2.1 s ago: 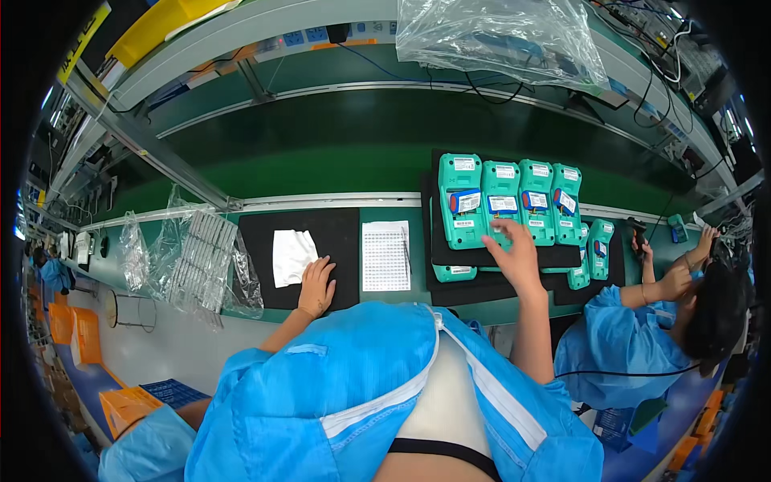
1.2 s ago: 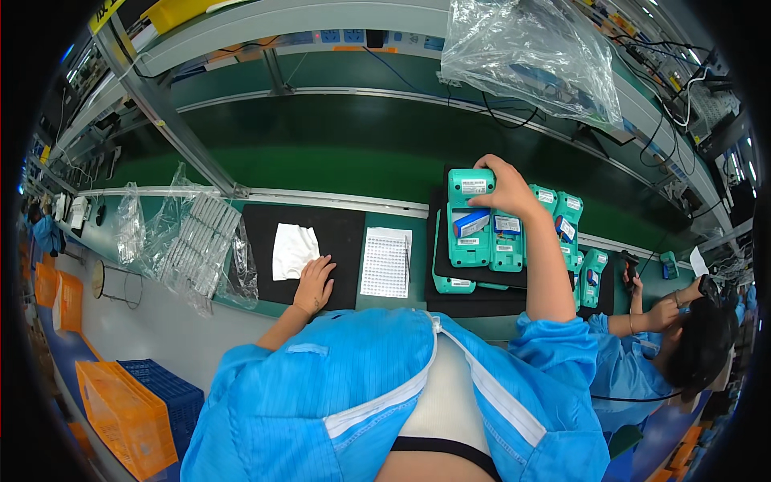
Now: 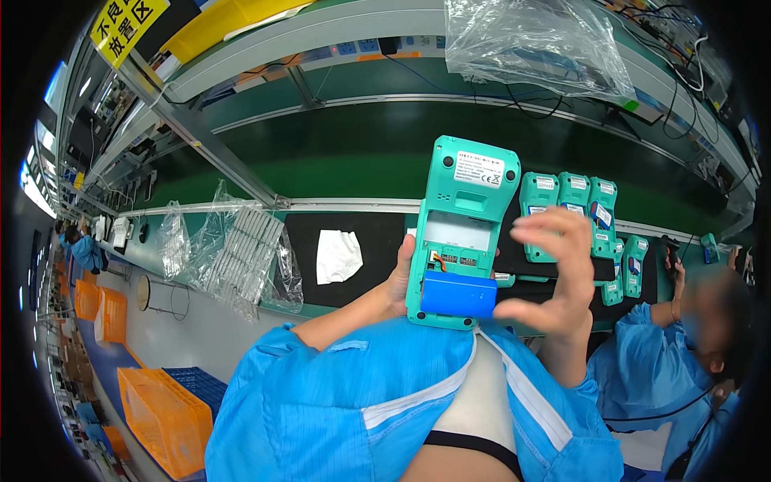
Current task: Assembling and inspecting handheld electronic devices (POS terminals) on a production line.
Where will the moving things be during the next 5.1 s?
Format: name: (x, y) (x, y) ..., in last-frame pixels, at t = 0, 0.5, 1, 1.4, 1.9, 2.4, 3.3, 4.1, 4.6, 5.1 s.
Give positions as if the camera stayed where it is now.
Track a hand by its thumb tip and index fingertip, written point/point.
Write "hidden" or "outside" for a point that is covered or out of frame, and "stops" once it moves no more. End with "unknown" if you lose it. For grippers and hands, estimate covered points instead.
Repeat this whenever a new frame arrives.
teal POS terminal: (460, 234) (468, 243) (470, 244) (474, 245) (472, 247) (475, 244) (453, 235) (470, 247) (467, 255) (473, 255)
blue battery pack with white label: (459, 295) (479, 273) (485, 263) (492, 259) (481, 247) (484, 244) (455, 232) (471, 239) (469, 249) (476, 252)
left hand: (401, 235)/(485, 235) (405, 238)/(493, 257) (420, 240)/(484, 250) (435, 238)/(483, 247) (432, 232)/(488, 247) (441, 245)/(481, 245) (419, 238)/(462, 232) (442, 232)/(479, 244) (448, 254)/(456, 270) (453, 257)/(462, 265)
right hand: (493, 306)/(521, 235) (479, 292)/(502, 262) (477, 291)/(499, 252) (490, 278)/(504, 244) (484, 268)/(494, 238) (483, 272)/(484, 255) (477, 292)/(472, 244) (491, 248)/(489, 227) (486, 254)/(487, 232) (495, 261)/(501, 226)

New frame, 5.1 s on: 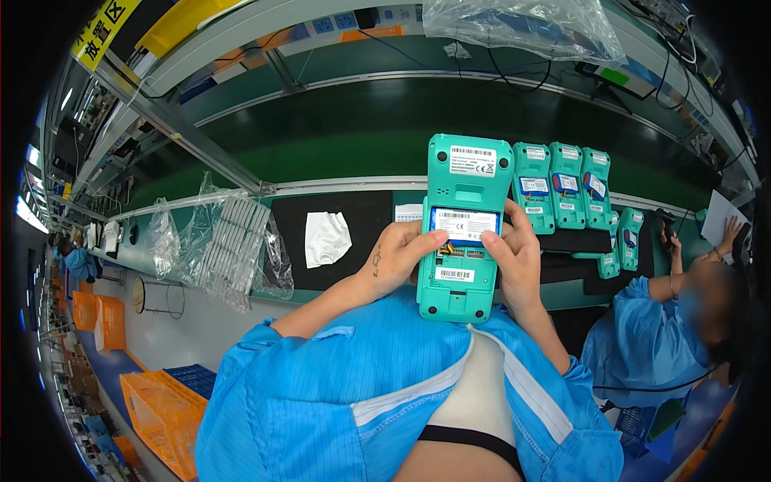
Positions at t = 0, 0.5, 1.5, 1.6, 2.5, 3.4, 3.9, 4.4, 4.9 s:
teal POS terminal: (463, 229) (463, 228) (468, 229) (468, 228) (462, 226) (423, 199) (407, 200) (411, 208) (416, 215)
left hand: (441, 231)/(451, 239) (440, 233)/(448, 240) (447, 238)/(453, 238) (447, 235)/(455, 238) (445, 226)/(453, 240) (383, 163)/(468, 172) (341, 158)/(465, 157) (341, 169)/(468, 169) (353, 174)/(475, 183)
right hand: (485, 233)/(490, 198) (482, 233)/(488, 194) (483, 241)/(496, 192) (481, 241)/(497, 194) (478, 236)/(496, 194) (493, 235)/(502, 193) (503, 251)/(499, 217) (486, 281)/(449, 256) (483, 271)/(439, 248)

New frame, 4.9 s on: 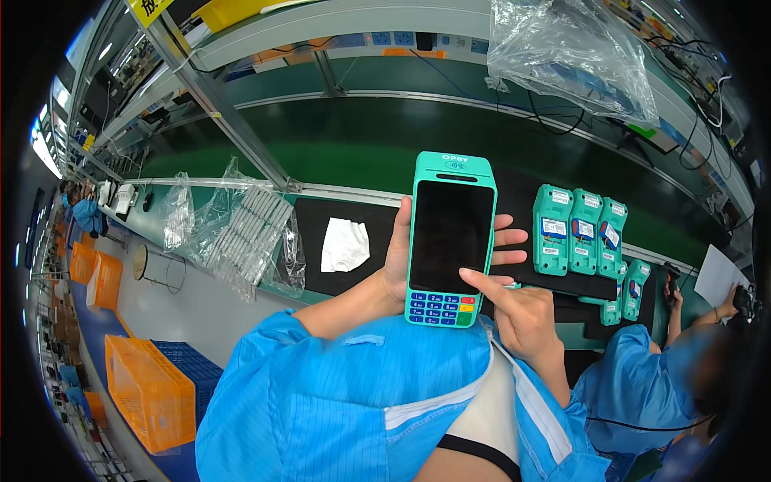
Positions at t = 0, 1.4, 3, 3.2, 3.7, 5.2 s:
teal POS terminal: (451, 240) (487, 262) (440, 241) (438, 234) (431, 226) (431, 234)
blue battery pack with white label: hidden (475, 264) (442, 239) (438, 232) (432, 226) (432, 233)
left hand: (399, 190)/(508, 218) (498, 299)/(484, 245) (435, 240)/(434, 235) (432, 232)/(430, 228) (424, 227)/(425, 224) (425, 233)/(425, 229)
right hand: (501, 302)/(468, 273) (491, 273)/(523, 216) (445, 287)/(459, 246) (438, 294)/(449, 250) (440, 302)/(448, 261) (432, 298)/(446, 252)

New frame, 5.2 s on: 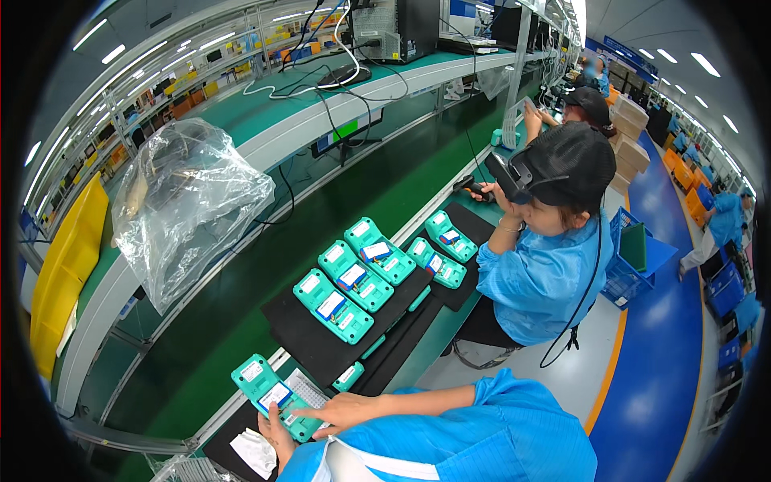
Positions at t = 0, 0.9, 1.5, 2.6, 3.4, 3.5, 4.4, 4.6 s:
teal POS terminal: (276, 398) (268, 390) (270, 412) (277, 423) (276, 425) (275, 424) (281, 408) (295, 395)
blue battery pack with white label: (276, 396) (268, 388) (269, 410) (282, 425) (283, 433) (281, 430) (280, 403) (292, 391)
left hand: (271, 403)/(271, 398) (268, 397)/(267, 385) (266, 419)/(270, 397) (277, 439)/(274, 407) (277, 445)/(270, 408) (274, 441)/(269, 407) (269, 411)/(286, 397) (286, 393)/(300, 388)
right hand: (317, 437)/(289, 405) (330, 388)/(318, 341) (285, 405)/(273, 356) (301, 420)/(281, 357) (303, 428)/(278, 360) (302, 427)/(277, 359) (296, 397)/(289, 356) (329, 371)/(335, 351)

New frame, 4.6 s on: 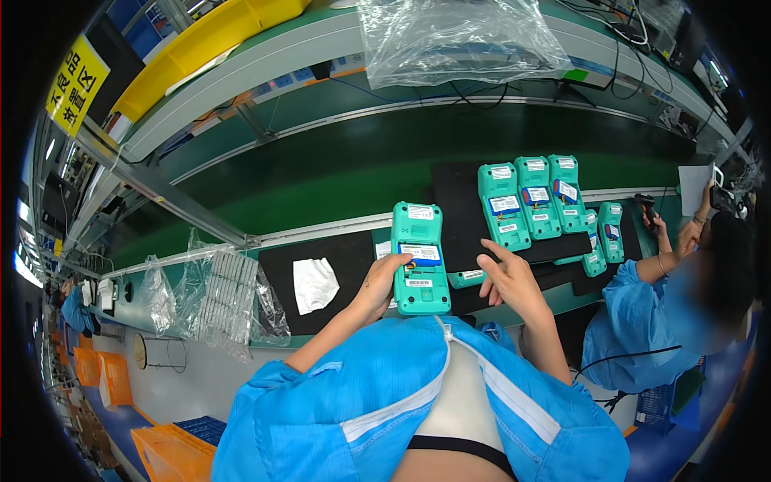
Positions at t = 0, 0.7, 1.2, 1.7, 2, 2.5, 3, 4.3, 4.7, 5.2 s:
teal POS terminal: (419, 259) (456, 206) stops
blue battery pack with white label: (419, 253) (455, 203) stops
left hand: (410, 251)/(423, 255) (436, 230)/(429, 254) (375, 297)/(378, 306) (402, 323)/(404, 321) (392, 332)/(397, 330) (410, 356)/(410, 350) (461, 339)/(461, 328) (471, 294)/(459, 275) stops
right hand: (476, 260)/(484, 246) (481, 307)/(487, 295) (498, 306)/(509, 308) (496, 309)/(508, 310) (501, 310)/(507, 310) (405, 358)/(400, 344) (479, 351)/(473, 344) (557, 266)/(551, 266) (580, 212)/(583, 220) (581, 209)/(583, 217)

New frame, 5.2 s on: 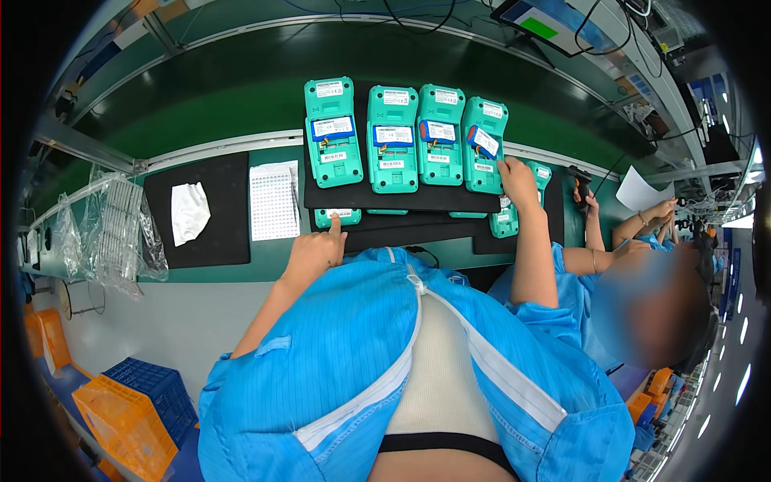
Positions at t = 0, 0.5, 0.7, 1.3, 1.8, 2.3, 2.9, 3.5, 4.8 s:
teal POS terminal: (484, 145) (494, 186) (486, 197) (407, 198) (366, 196) (360, 201) (356, 206) (352, 210) (363, 212)
blue battery pack with white label: (484, 141) (494, 182) (489, 192) (411, 192) (363, 194) (351, 207) (345, 212) (349, 220) (357, 214)
left hand: (343, 237)/(335, 216) (343, 229)/(341, 223) (338, 222)/(345, 216) (359, 169)/(413, 176) (341, 180)/(384, 164) (340, 185)/(382, 170) (339, 186)/(382, 172) (356, 205)/(386, 171) (358, 206)/(385, 186)
right hand: (501, 161)/(502, 170) (502, 208)/(498, 218) (482, 223)/(483, 226) (427, 226)/(431, 227) (393, 220)/(401, 181) (397, 215)/(407, 170) (405, 218)/(401, 175) (408, 222)/(404, 182) (411, 229)/(398, 211)

